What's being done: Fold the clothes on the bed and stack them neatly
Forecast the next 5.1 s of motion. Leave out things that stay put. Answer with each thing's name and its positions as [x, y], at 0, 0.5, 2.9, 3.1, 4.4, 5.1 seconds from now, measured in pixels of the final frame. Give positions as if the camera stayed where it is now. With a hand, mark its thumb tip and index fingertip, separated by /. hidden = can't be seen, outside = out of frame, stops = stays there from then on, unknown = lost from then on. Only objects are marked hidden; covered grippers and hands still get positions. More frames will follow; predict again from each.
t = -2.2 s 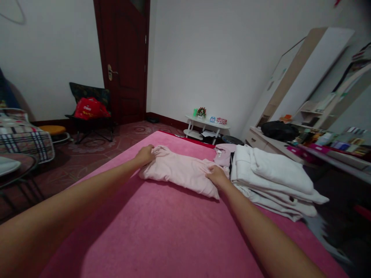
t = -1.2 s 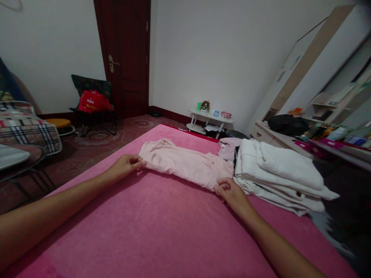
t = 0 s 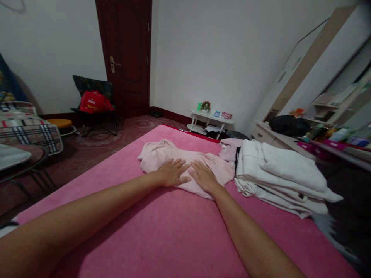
pale pink shirt: [187, 165] [185, 167] [209, 172] [208, 173] [207, 169] [201, 173]
left hand: [191, 179]/[190, 165] [168, 160]/[166, 152] [206, 186]/[210, 175] [208, 191]/[213, 178] [187, 163]/[189, 162] [193, 168]/[189, 159]
right hand: [190, 169]/[191, 162] [197, 166]/[201, 162] [232, 158]/[229, 161] [218, 161]/[220, 159] [193, 188]/[198, 164] [183, 186]/[187, 171]

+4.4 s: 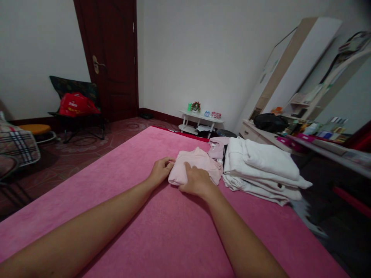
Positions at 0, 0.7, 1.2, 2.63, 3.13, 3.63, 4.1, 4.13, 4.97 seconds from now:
pale pink shirt: [195, 167] [188, 171] [185, 175] hidden hidden [246, 143] [166, 179] [165, 180] [201, 184]
left hand: [175, 162]/[177, 161] [179, 167]/[177, 159] [173, 174]/[176, 160] [177, 168]/[177, 166] [177, 170]/[178, 170] [173, 160]/[172, 156] [162, 155]/[161, 152] [165, 157]/[164, 155] [172, 141]/[173, 140]
right hand: [181, 187]/[186, 163] [170, 185]/[175, 171] unknown

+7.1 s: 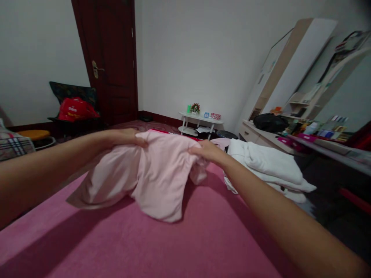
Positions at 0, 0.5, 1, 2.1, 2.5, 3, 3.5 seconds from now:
pale pink shirt: [151, 171] [150, 143] stops
small white top: [271, 162] [261, 157] [263, 152] [192, 198] [187, 207] [178, 181] [177, 190]
left hand: [146, 144]/[144, 143] [151, 159]/[148, 154] [153, 161]/[149, 154] [166, 197]/[173, 193] [161, 201]/[163, 197] [139, 129]/[134, 134] [135, 143]/[133, 142]
right hand: [191, 153]/[193, 155] [256, 148]/[266, 143] [263, 138]/[267, 141] [223, 174]/[237, 176] [221, 200]/[217, 180] [245, 175]/[253, 172] [238, 177]/[236, 173]

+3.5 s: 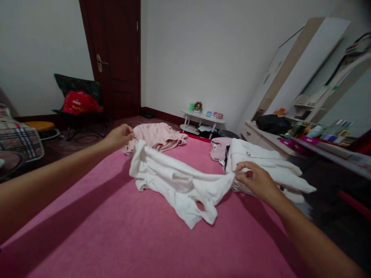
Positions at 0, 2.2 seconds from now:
small white top: [180, 184] [150, 144]
left hand: [140, 138]/[138, 136] [156, 141]/[156, 133]

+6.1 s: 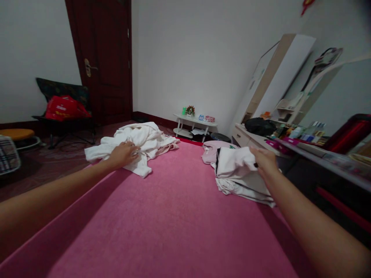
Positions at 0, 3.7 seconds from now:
white long-sleeved shirt: [239, 162] [168, 184]
left hand: [139, 154]/[140, 149] [134, 104]/[138, 100]
right hand: [241, 143]/[240, 148] [199, 154]/[201, 166]

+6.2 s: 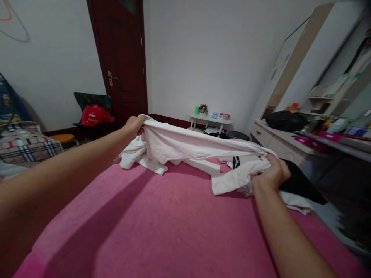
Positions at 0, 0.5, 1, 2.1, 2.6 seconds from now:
white long-sleeved shirt: [197, 148] [194, 161] hidden [135, 159] [132, 160]
black and beige garment: [299, 181] [299, 181] [299, 181] [299, 181] [275, 171]
left hand: [145, 121]/[145, 124] [173, 149]/[174, 133] unknown
right hand: [272, 157]/[272, 159] [210, 154]/[211, 149] [217, 155]/[222, 146] [204, 166]/[201, 165] [274, 162]/[277, 167]

